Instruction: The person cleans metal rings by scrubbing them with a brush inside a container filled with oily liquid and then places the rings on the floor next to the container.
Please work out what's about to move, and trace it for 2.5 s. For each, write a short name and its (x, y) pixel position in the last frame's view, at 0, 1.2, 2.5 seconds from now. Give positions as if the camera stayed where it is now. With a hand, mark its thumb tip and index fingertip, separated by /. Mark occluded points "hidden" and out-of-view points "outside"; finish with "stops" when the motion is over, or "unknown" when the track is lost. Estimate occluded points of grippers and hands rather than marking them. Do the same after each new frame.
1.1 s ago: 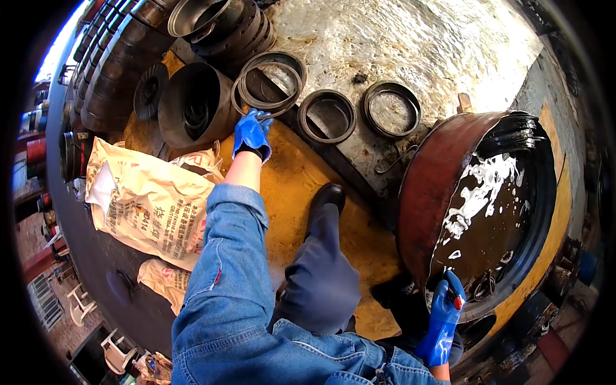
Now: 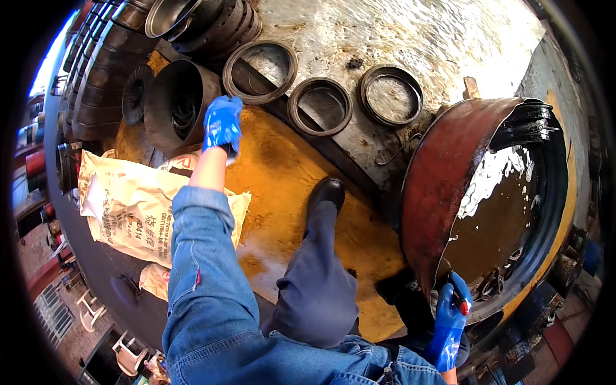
left hand: (239, 98)/(236, 102) (264, 98)/(263, 97) (260, 107)/(258, 100)

